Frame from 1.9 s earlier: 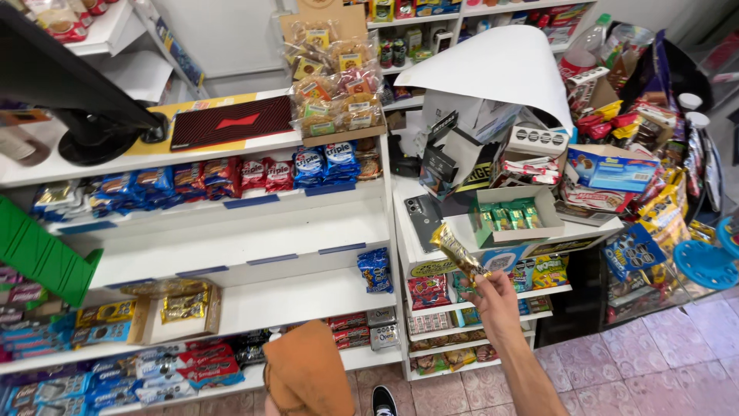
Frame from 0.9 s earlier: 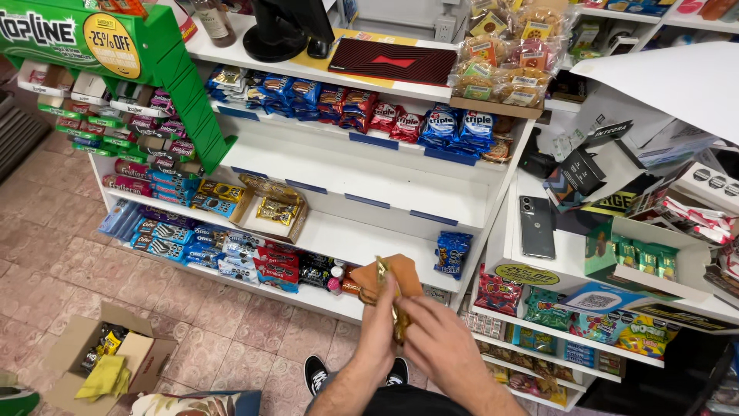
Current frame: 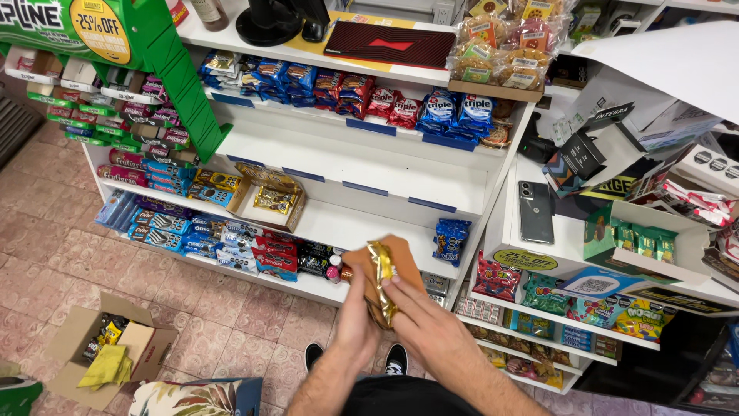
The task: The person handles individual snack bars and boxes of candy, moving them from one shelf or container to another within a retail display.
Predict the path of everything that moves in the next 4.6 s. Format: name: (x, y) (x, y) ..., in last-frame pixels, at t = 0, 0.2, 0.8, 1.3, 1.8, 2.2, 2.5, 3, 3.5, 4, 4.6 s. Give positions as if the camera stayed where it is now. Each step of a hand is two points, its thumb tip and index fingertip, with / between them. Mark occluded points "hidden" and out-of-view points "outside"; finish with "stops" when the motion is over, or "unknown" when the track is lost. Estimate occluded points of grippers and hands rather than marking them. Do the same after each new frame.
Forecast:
gold-wrapped snack bar: (383, 281) (371, 298) (380, 271) (399, 288) (434, 304) (445, 307) (446, 319) (450, 324) (395, 270) (333, 270) (253, 273)
orange cloth: (386, 268) (362, 264) (384, 267) (358, 283) (373, 288) (371, 300) (367, 303) (363, 310) (363, 268) (345, 291) (224, 329)
left hand: (359, 274)/(397, 268) (321, 263)/(357, 247) (399, 293)/(397, 277) (366, 281)/(361, 252) (391, 340)/(396, 276) (388, 358)/(395, 269) (386, 386)/(391, 264) (375, 372)/(387, 269) (344, 273)/(355, 241) (344, 290)/(350, 265) (234, 320)/(246, 294)
right hand: (397, 332)/(406, 335) (395, 345)/(403, 350) (410, 316)/(420, 327) (449, 306)/(454, 298) (507, 304)/(500, 300) (545, 341)/(518, 303) (541, 330)/(524, 310) (535, 333)/(524, 316) (444, 332)/(448, 314) (355, 331)/(358, 332) (247, 279)/(251, 266)

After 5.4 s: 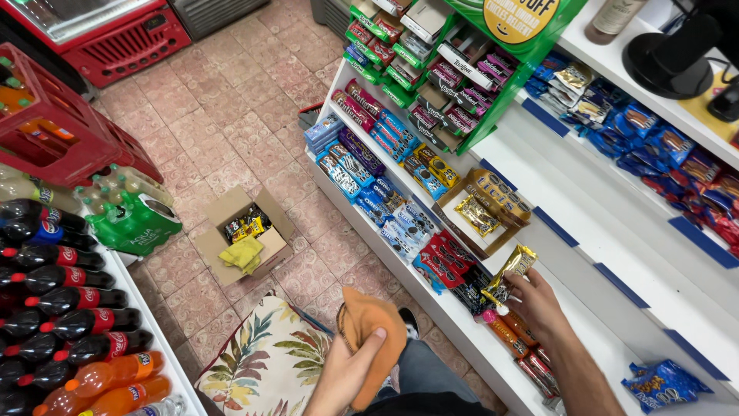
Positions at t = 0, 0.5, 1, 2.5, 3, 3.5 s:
gold-wrapped snack bar: (509, 275) (474, 214) (462, 226) (475, 230) stops
orange cloth: (373, 335) (354, 286) (367, 254) (433, 280) (506, 356) outside
left hand: (383, 337)/(385, 335) (366, 290)/(345, 285) (379, 255)/(358, 252) (413, 279)/(412, 258) (466, 307)/(466, 303) outside
right hand: (507, 279)/(521, 272) (478, 237)/(478, 233) (465, 241)/(463, 234) (449, 291)/(448, 270) (534, 378)/(535, 361) outside

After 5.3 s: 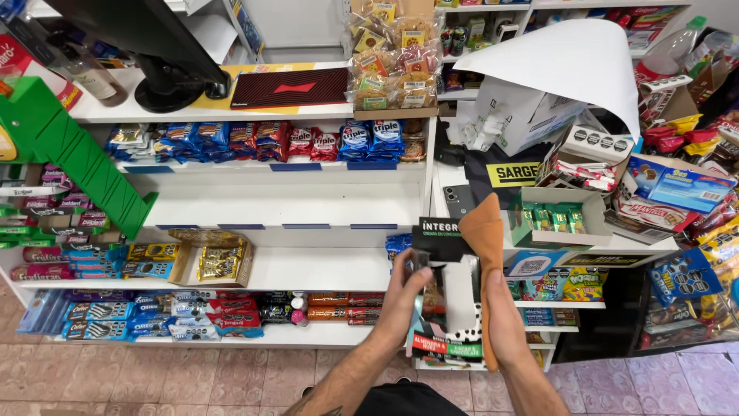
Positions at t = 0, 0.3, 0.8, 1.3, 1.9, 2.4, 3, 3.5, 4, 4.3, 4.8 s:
orange cloth: (487, 257) (476, 325) (495, 338) (501, 336) (484, 310) (462, 297) (472, 372) (425, 343) (335, 320) (313, 299) (288, 290)
black Integra display box: (446, 291) (430, 263) (452, 277) (444, 262) (447, 257) (433, 268) (424, 298) (335, 284) (293, 297) (279, 264) (273, 254)
left hand: (427, 279)/(418, 256) (404, 248)/(400, 236) (429, 261)/(417, 234) (421, 253)/(411, 235) (435, 268)/(415, 243) (412, 273)/(398, 239) (387, 284)/(403, 249) (315, 316)/(300, 270) (264, 326)/(267, 283) (242, 308)/(238, 280) (172, 390)/(177, 382)
right hand: (477, 224)/(483, 221) (489, 331)/(487, 327) (509, 334)/(491, 319) (502, 363)/(495, 301) (485, 374)/(491, 326) (475, 363)/(477, 315) (483, 320)/(457, 314) (419, 303)/(399, 314) (313, 295)/(324, 303) (301, 276)/(312, 275) (283, 262)/(294, 262)

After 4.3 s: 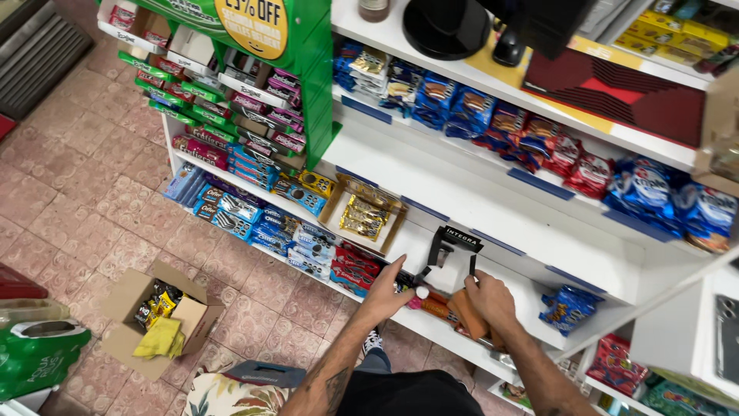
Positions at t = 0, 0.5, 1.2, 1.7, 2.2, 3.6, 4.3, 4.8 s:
orange cloth: (470, 314) (433, 282) (436, 279) (453, 333) (580, 415) outside outside outside
black Integra display box: (447, 261) (424, 233) stops
left hand: (412, 302)/(407, 263) (303, 330)/(305, 322) (302, 333)/(305, 329) (425, 312)/(429, 308) (592, 376)/(577, 373) outside outside outside
right hand: (468, 286)/(472, 284) (441, 252)/(444, 253) (442, 248)/(448, 250) (462, 317)/(463, 315) (594, 415)/(584, 388) outside outside outside

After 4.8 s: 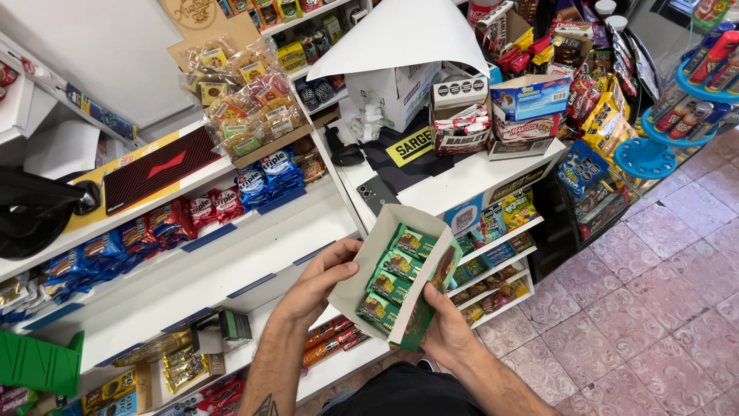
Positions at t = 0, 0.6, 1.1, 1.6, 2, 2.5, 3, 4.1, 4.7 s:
orange cloth: (383, 312) (358, 287) (352, 268) (357, 266) (361, 265) hidden hidden (354, 277) (371, 271)
green box of chocolate bars: (396, 277) (420, 285) (410, 293) (411, 287) (420, 276) (404, 257) (415, 278) (415, 286) (419, 270)
torn green cardboard strips: hidden hidden hidden hidden (277, 254) (405, 301) (390, 286) (265, 298) (354, 391)
left hand: (360, 272)/(368, 258) (376, 292)/(374, 273) (364, 305)/(351, 305) (349, 295)/(349, 283) (302, 284)/(312, 275) (398, 325)/(391, 302) (375, 317)/(375, 292) (295, 292)/(299, 294) (352, 317)/(369, 314)
right hand: (428, 294)/(405, 276) (443, 304)/(413, 278) (429, 311)/(404, 287) (432, 305)/(409, 285) (437, 295)/(411, 267) (427, 292)/(411, 285) (412, 301)/(408, 284) (436, 304)/(403, 280) (427, 317)/(422, 291)

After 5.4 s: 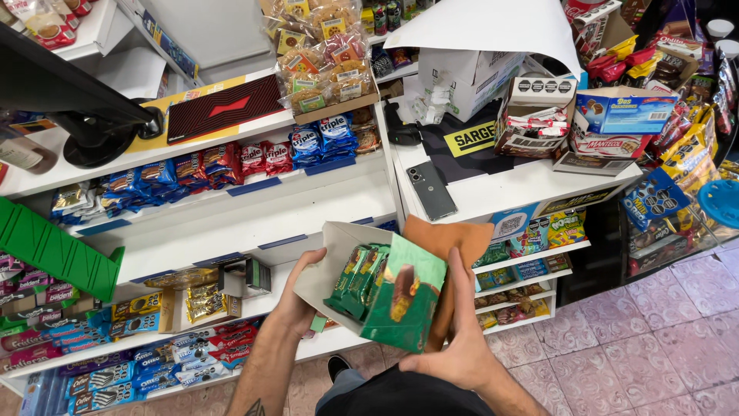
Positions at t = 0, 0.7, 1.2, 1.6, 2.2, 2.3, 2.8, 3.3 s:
orange cloth: (448, 254) (438, 337) (433, 289) (437, 243) (411, 349) (424, 375) (460, 359) (452, 250)
green box of chocolate bars: (372, 285) (387, 265) (357, 280) (405, 309) (358, 292) (378, 299) (438, 285) (441, 317)
torn green cardboard strips: (316, 324) (343, 306) hidden hidden hidden hidden hidden hidden
left hand: (323, 258)/(337, 278) (316, 246)/(348, 267) (305, 256)/(374, 237) (347, 274)/(399, 273) (300, 274)/(356, 260) (324, 274)/(377, 269) (392, 265)/(397, 262) (404, 285)/(417, 294)
right hand: (409, 364)/(457, 256) (433, 315)/(438, 260) (437, 318)/(450, 265) (454, 302)/(430, 252) (438, 313)/(414, 287) (447, 309)/(423, 286) (488, 308)/(471, 277) (509, 280)/(464, 263)

